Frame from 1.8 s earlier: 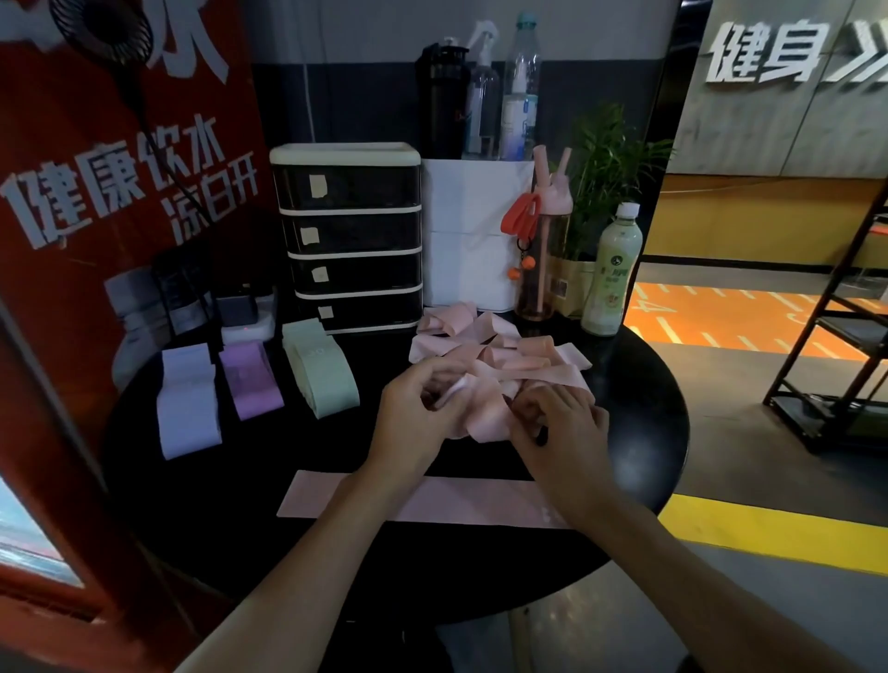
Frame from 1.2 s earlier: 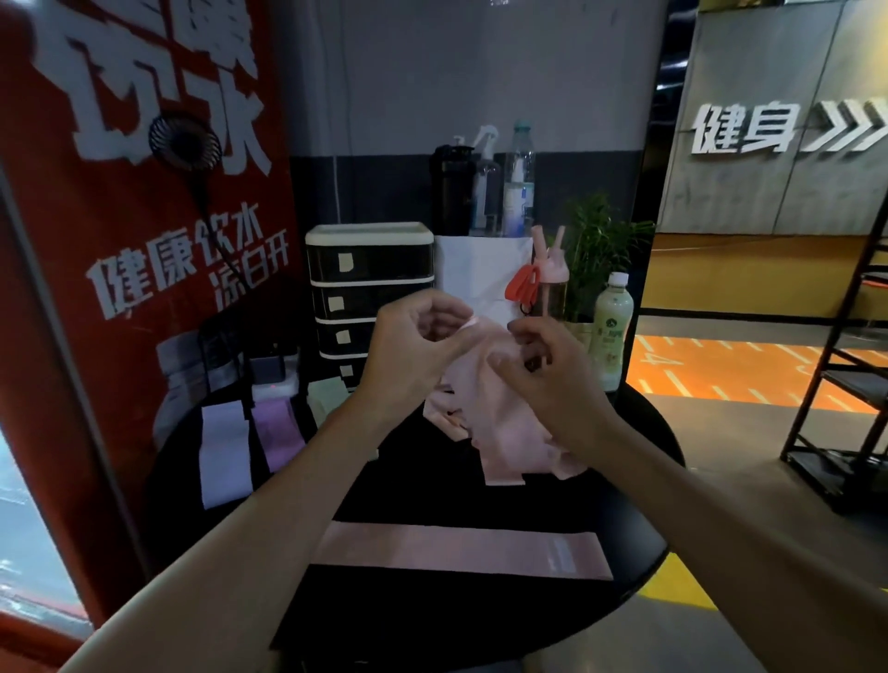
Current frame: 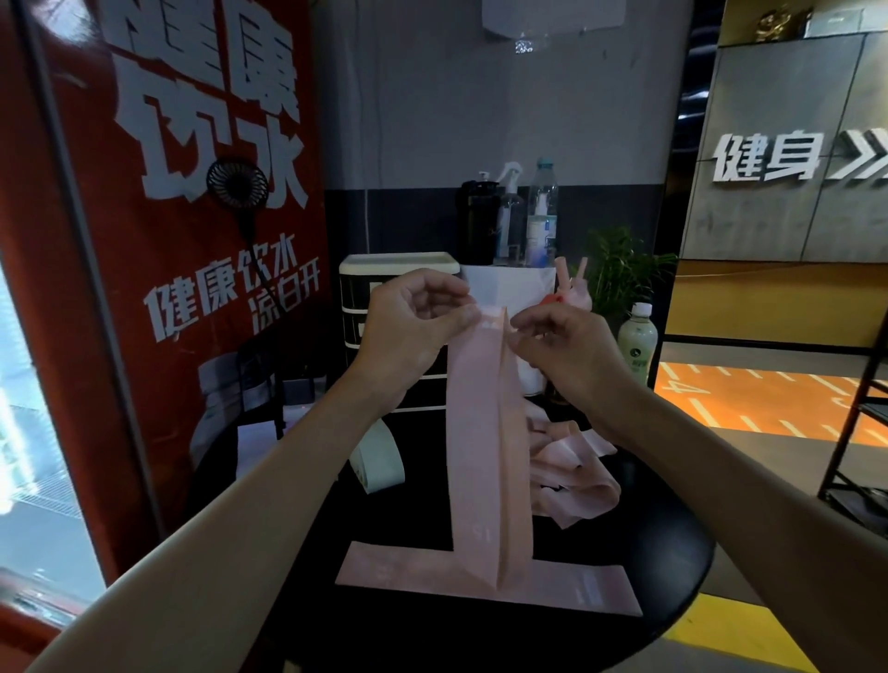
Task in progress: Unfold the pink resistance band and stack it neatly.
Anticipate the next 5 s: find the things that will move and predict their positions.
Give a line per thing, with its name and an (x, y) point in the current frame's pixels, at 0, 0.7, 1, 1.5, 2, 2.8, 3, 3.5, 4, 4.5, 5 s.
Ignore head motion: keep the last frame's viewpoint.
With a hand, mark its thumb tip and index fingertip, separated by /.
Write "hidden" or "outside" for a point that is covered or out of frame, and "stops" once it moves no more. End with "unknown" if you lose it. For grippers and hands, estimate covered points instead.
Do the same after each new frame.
pink resistance band: (486, 444) (448, 422) (444, 438) (445, 416) (464, 461) (469, 416) (454, 444) (463, 432) (480, 433) (478, 429) (480, 450)
left hand: (472, 315)/(463, 296) (458, 290)/(447, 281) (447, 296)/(437, 290) (437, 287)/(428, 288) (444, 339)/(452, 341) (420, 343)/(420, 329) (452, 348)/(457, 332) (466, 338)/(466, 353) (470, 339)/(475, 327) (476, 318)/(478, 305) (471, 301)/(473, 299)
right hand: (509, 332)/(510, 322) (462, 400)/(473, 383) (462, 412)/(468, 413) (451, 427)/(467, 433) (470, 381)/(468, 355) (505, 373)/(488, 379) (499, 349)/(476, 361) (474, 358)/(490, 368) (505, 339)/(486, 340) (497, 348)/(490, 339) (483, 360)/(481, 358)

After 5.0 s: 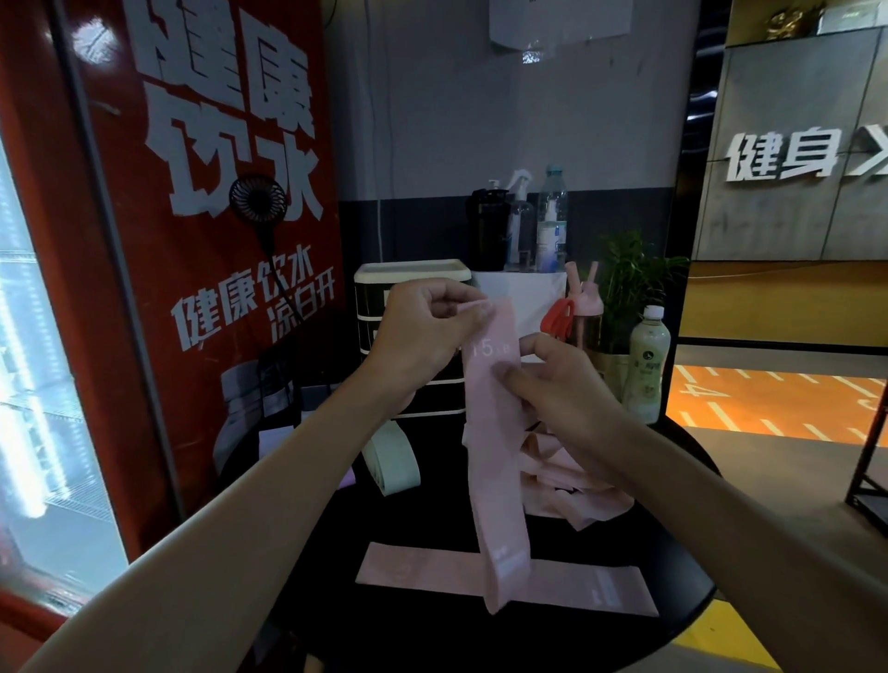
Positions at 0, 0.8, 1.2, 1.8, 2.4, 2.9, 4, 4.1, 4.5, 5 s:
pink resistance band: (494, 451) (477, 471) (500, 546) (496, 577) (499, 578) (506, 577) stops
pink resistance band: hidden hidden hidden hidden (547, 495) (557, 497) (542, 410) (541, 405) (547, 415) (537, 404)
left hand: (483, 306)/(485, 305) (363, 388)/(362, 383) (375, 508)/(377, 505) (377, 541)/(380, 539) (377, 550)/(384, 544) (517, 583)/(514, 571) (497, 495)/(501, 496) (501, 440)/(504, 438) (541, 326)/(542, 331) (536, 285)/(536, 286)
right hand: (495, 363)/(494, 362) (563, 505)/(553, 488) (611, 546)/(618, 528) (614, 568)/(632, 526) (617, 574)/(614, 565) (565, 517)/(575, 507) (563, 352)/(552, 363) (561, 337)/(547, 345) (560, 301)/(549, 290) (553, 304)/(567, 267)

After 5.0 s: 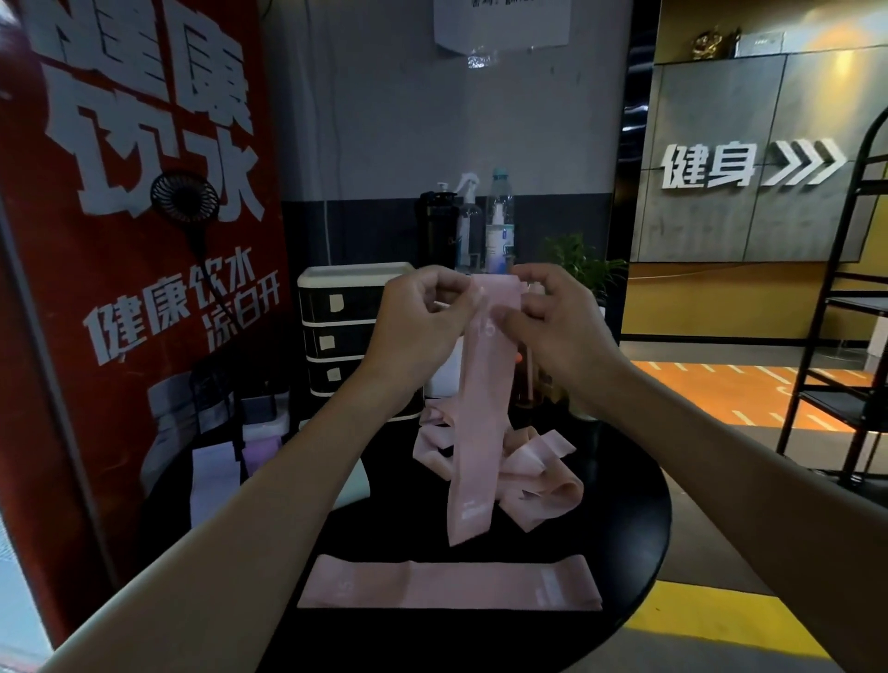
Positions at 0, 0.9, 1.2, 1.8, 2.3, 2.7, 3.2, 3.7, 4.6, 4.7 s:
pink resistance band: (481, 409) (468, 396) (440, 396) (444, 508) (442, 568) (448, 587) stops
pink resistance band: hidden hidden hidden hidden (531, 493) (531, 493) (531, 493) (531, 493) (521, 476) (516, 473)
left hand: (477, 290)/(476, 291) (406, 268)/(413, 271) (346, 299)/(353, 302) (301, 455)/(304, 462) (313, 538)/(310, 548) (313, 558)/(312, 562) (318, 571)/(313, 575) (442, 592)/(444, 575) (446, 598)/(451, 589) (450, 599)/(450, 590)
right hand: (494, 308)/(508, 271) (461, 397)/(463, 360) (485, 440)/(474, 409) (558, 521)/(549, 498) (558, 554)/(565, 534) (567, 565)/(569, 536) (567, 566)/(570, 539) (567, 566)/(563, 546) (526, 498)/(521, 495) (525, 472)/(517, 474)

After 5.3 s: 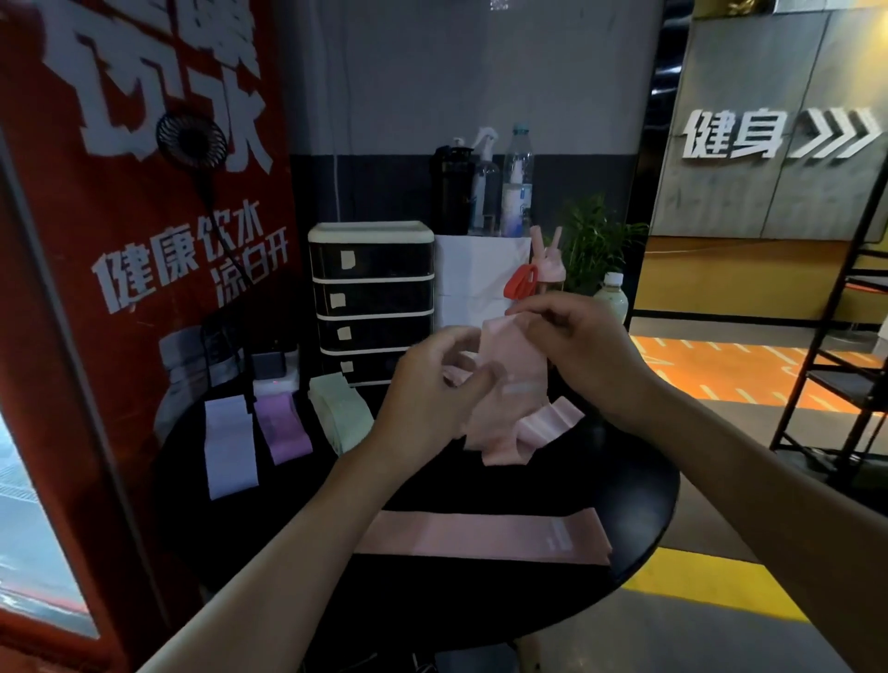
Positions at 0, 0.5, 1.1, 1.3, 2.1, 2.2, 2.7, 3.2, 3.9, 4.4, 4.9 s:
pink resistance band: (508, 389) (487, 400) (482, 399) (480, 402) (465, 398) (471, 397) (460, 397) (468, 392) (482, 385) (485, 372) (502, 393)
left hand: (496, 365)/(494, 343) (474, 295)/(476, 292) (423, 278)/(425, 289) (432, 289)/(425, 282) (457, 280)/(464, 280) (466, 287)/(465, 279) (458, 281)/(468, 296) (469, 296)/(499, 298) (492, 313)/(498, 311) (486, 371)/(489, 361) (438, 448)/(438, 457)
right hand: (524, 315)/(505, 312) (513, 304)/(513, 281) (496, 332)/(498, 339) (503, 307)/(500, 314) (490, 306)/(485, 291) (490, 297)/(486, 291) (490, 290)/(483, 301) (498, 277)/(485, 290) (503, 265)/(492, 281) (523, 251)/(514, 252) (589, 293)/(582, 291)

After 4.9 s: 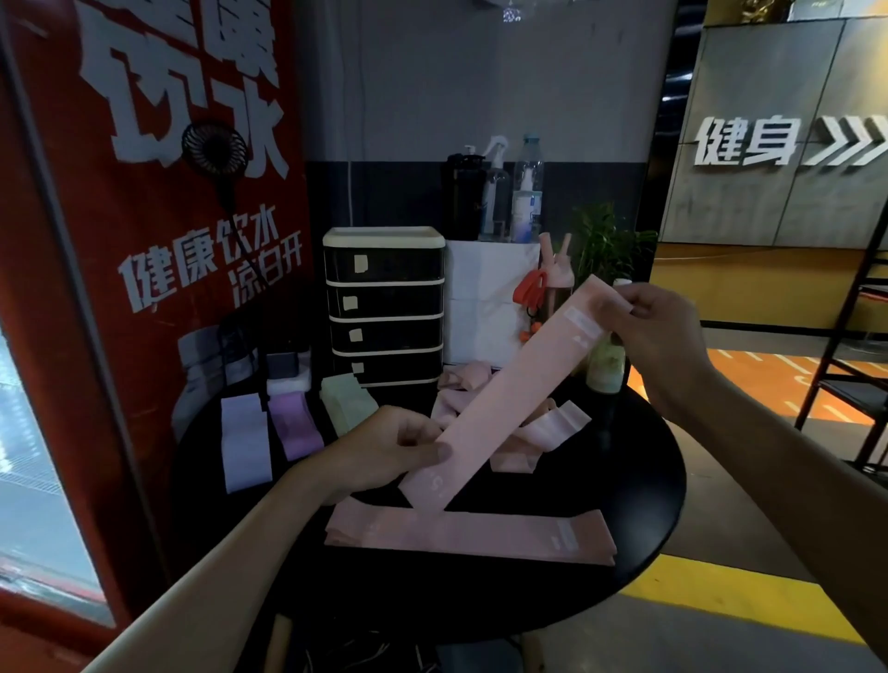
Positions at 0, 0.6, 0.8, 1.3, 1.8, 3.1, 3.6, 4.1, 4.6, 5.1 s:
pink resistance band: (511, 395) (472, 498) (467, 511) (471, 534) (474, 535) stops
pink resistance band: hidden (479, 411) (479, 411) (479, 411) (479, 411) (479, 411) (489, 406) (491, 399) (464, 385) (433, 390)
left hand: (448, 448)/(448, 457) (351, 470)/(345, 458) (344, 484)/(334, 460) (351, 504)/(346, 482) (426, 516)/(427, 511) (455, 404)/(456, 405) (456, 405)/(459, 394) (453, 365)/(460, 349) (446, 337)/(464, 318) (458, 303)/(480, 267)
right hand: (597, 300)/(590, 298) (592, 469)/(592, 449) (588, 494)/(590, 476) (592, 516)/(594, 499) (588, 520)/(590, 502) (499, 471)/(503, 472) (499, 465)/(508, 471) (512, 448)/(505, 451) (477, 372)/(487, 346) (461, 326)/(468, 296)

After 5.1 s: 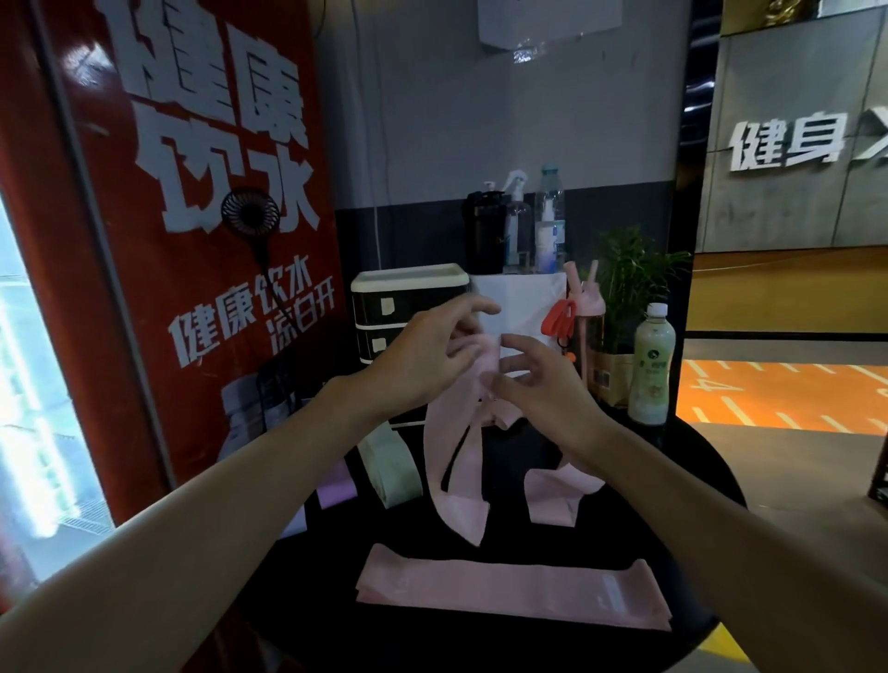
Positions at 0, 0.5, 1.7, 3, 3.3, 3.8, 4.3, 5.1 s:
pink resistance band: (458, 437) (483, 430) (493, 455) (447, 453) (481, 500) (505, 563) (504, 584) (510, 586)
left hand: (479, 347)/(498, 309) (480, 314)/(475, 275) (487, 290)/(489, 288) (341, 362)/(341, 366) (349, 442)/(349, 454) (376, 520)/(368, 539) (381, 541)/(372, 554) (403, 551)/(392, 538)
right hand: (483, 370)/(489, 339) (491, 327)/(488, 316) (497, 306)/(486, 316) (561, 531)/(546, 496) (609, 519)/(611, 491) (635, 551)/(644, 539) (637, 576)/(639, 560) (638, 590)/(631, 577)

